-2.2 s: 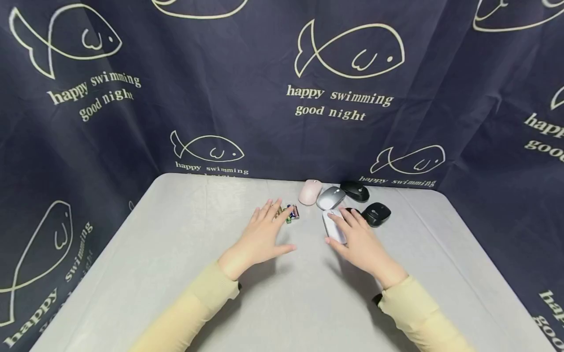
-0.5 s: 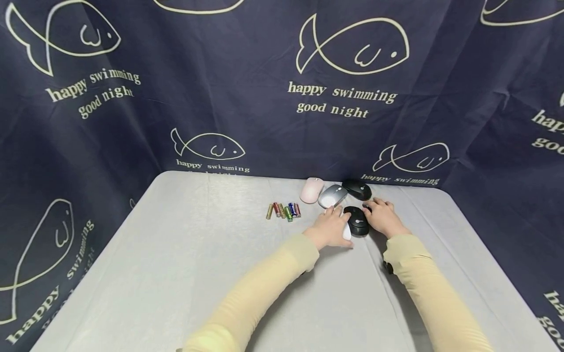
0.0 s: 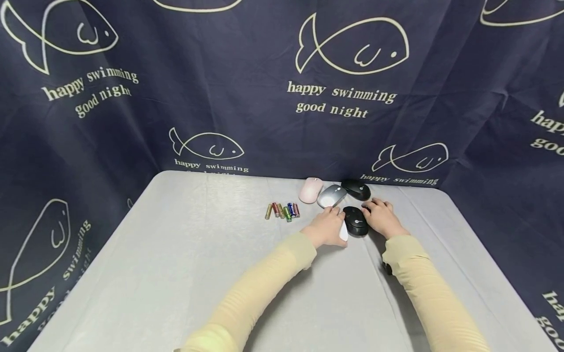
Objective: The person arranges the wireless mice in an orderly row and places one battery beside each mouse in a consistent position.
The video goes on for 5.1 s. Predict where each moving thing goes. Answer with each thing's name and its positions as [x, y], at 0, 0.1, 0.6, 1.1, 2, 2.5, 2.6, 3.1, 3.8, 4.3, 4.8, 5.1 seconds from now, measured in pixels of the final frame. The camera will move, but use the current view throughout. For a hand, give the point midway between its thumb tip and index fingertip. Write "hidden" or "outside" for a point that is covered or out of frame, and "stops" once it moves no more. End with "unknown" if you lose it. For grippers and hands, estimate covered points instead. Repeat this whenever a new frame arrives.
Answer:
white wireless mouse: [338, 226] [338, 227] [334, 229] [328, 230] [302, 231] [284, 232] [280, 232] [263, 234] [250, 235] stops
left hand: [351, 229] [350, 231] [347, 239] [341, 238] [315, 239] [296, 238] [293, 238] [276, 240] [262, 241] [262, 242] [261, 250] [257, 250]

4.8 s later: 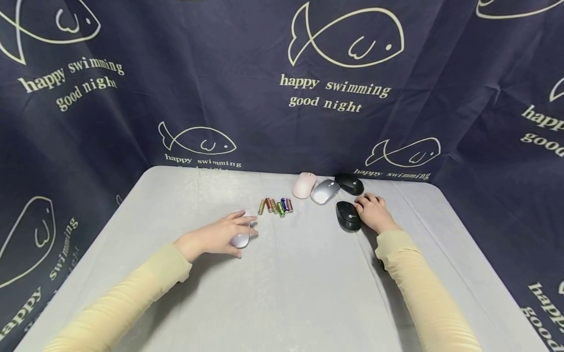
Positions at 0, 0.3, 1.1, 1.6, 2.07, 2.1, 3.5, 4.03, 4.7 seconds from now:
black wireless mouse with logo: [363, 206] [363, 206] [367, 206] [365, 202] [358, 198] [357, 198] [311, 209] [289, 223] [280, 230]
right hand: [362, 203] [362, 203] [365, 204] [364, 199] [355, 195] [355, 195] [304, 208] [284, 224] [275, 238]

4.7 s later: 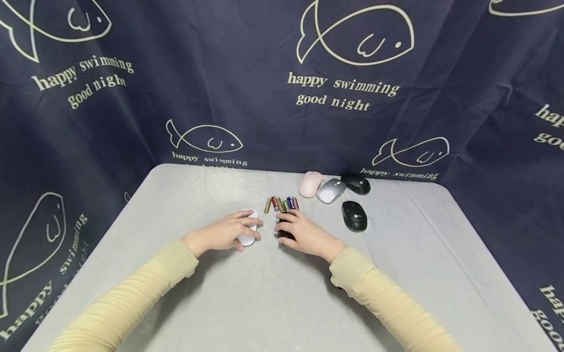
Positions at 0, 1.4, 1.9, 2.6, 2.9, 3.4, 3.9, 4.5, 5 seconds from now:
right hand: [282, 236] [279, 236] [295, 225] [330, 210] [343, 208] [352, 207] stops

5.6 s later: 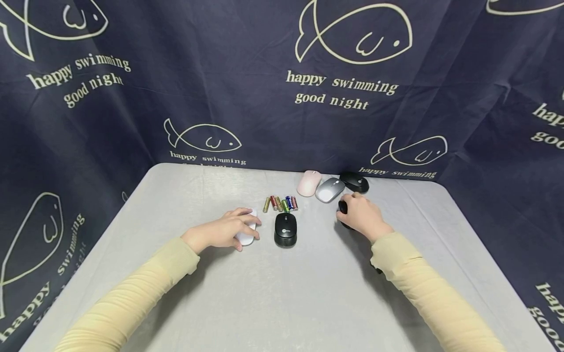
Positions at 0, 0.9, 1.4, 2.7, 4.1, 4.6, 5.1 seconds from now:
black wireless mouse with logo: [347, 210] [337, 222] [330, 228] [325, 232] stops
right hand: [347, 206] [336, 215] [329, 222] [322, 226] [345, 193] [354, 185] [355, 181]

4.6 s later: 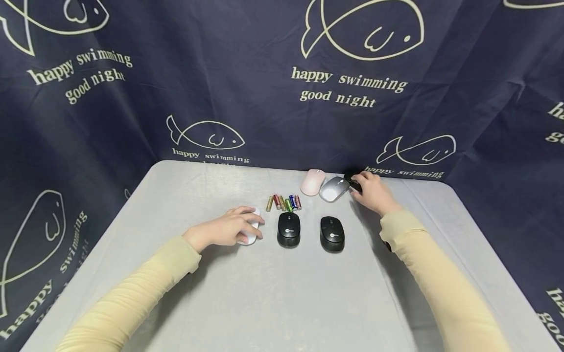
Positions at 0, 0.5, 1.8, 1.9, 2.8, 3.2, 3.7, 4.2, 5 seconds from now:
rounded black wireless mouse: [356, 181] [358, 180] [357, 181] [357, 181] [358, 179] [358, 175] [357, 173] [349, 171] [326, 186]
right hand: [359, 185] [360, 181] [361, 180] [361, 181] [361, 178] [361, 175] [359, 170] [350, 169] [325, 184]

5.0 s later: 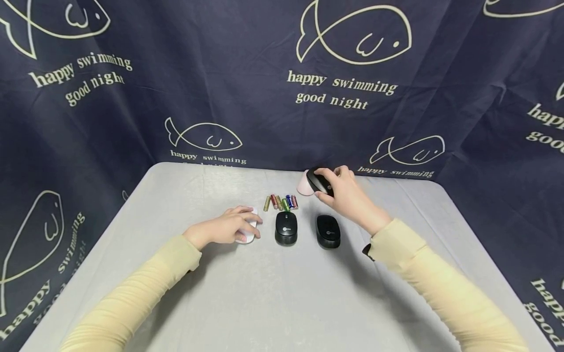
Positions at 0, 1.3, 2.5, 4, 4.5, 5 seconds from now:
rounded black wireless mouse: [322, 183] [270, 231] [259, 271] [262, 273] [260, 274] [252, 274]
right hand: [321, 183] [268, 237] [258, 277] [265, 287] [261, 289] [248, 286]

